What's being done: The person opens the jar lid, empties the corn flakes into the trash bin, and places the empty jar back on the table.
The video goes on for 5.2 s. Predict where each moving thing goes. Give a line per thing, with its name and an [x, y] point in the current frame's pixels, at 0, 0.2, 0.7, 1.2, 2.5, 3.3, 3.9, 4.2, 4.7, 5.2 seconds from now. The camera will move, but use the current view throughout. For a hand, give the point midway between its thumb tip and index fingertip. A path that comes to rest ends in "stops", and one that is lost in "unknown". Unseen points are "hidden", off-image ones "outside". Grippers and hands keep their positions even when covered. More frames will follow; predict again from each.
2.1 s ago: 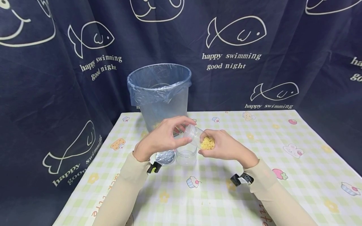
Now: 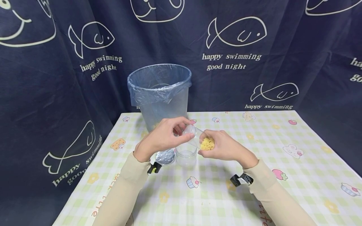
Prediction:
tall clear plastic jar: [200, 139] [200, 139] [200, 138] [201, 138] [219, 122] [228, 116] [239, 111] [250, 107] [265, 104] [264, 104]
small clear plastic lid: [189, 131] [189, 130] [188, 130] [186, 128] [186, 127] [205, 141] [220, 152] [219, 158] [217, 162] [215, 162]
left hand: [197, 131] [196, 131] [195, 131] [192, 127] [195, 125] [214, 141] [225, 154] [221, 160] [216, 163] [216, 163]

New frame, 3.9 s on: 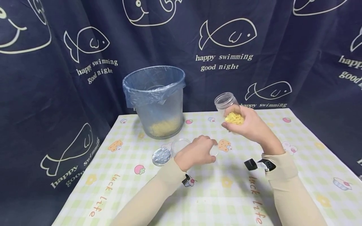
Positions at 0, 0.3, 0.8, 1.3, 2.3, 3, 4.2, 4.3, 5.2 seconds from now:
tall clear plastic jar: [230, 109] [240, 106] [255, 102] [254, 102] [249, 104] [244, 107] [242, 107] [240, 107] [215, 79]
small clear plastic lid: [213, 150] [213, 156] [211, 160] [209, 160] [205, 161] stops
left hand: [218, 152] [215, 158] [211, 161] [211, 161] [214, 137] [157, 87] [149, 93] stops
right hand: [228, 121] [237, 116] [250, 111] [249, 111] [245, 113] [241, 116] [238, 115] [237, 114] [216, 88]

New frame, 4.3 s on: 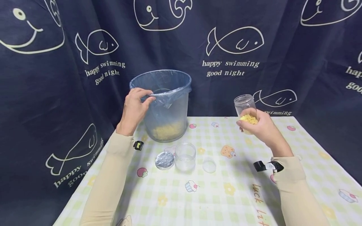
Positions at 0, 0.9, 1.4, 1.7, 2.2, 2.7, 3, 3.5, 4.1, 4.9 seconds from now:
tall clear plastic jar: [247, 113] [222, 85] [207, 72] [201, 72] [192, 75] [187, 73] [186, 73] [185, 72] [185, 74] [183, 75]
right hand: [243, 120] [223, 94] [214, 79] [210, 78] [204, 77] [199, 73] [199, 70] [198, 69] [197, 67] [195, 67]

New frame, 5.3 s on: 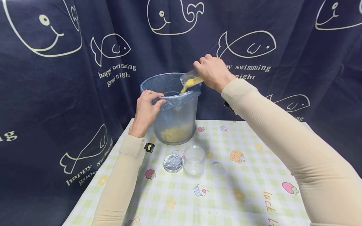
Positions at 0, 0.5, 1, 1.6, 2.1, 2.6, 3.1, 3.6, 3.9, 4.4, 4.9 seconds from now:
tall clear plastic jar: [193, 78] [194, 78] [192, 77] [189, 78] [188, 79] [186, 78] [193, 79] [182, 76] [182, 78] [190, 81] [191, 77]
right hand: [206, 69] [206, 69] [202, 66] [196, 66] [194, 66] [193, 66] [198, 66] [188, 63] [188, 66] [194, 69] [198, 65]

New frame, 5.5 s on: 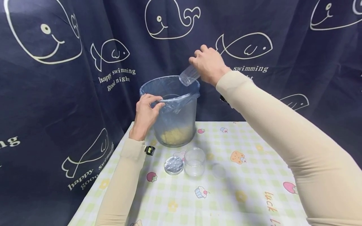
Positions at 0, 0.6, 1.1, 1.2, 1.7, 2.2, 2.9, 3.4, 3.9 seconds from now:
tall clear plastic jar: [192, 73] [206, 74] [222, 97] [226, 101] [240, 122] [244, 152] [239, 163] stops
right hand: [202, 65] [213, 82] [221, 104] [224, 107] [238, 129] [241, 153] [236, 167] [234, 167] [236, 164]

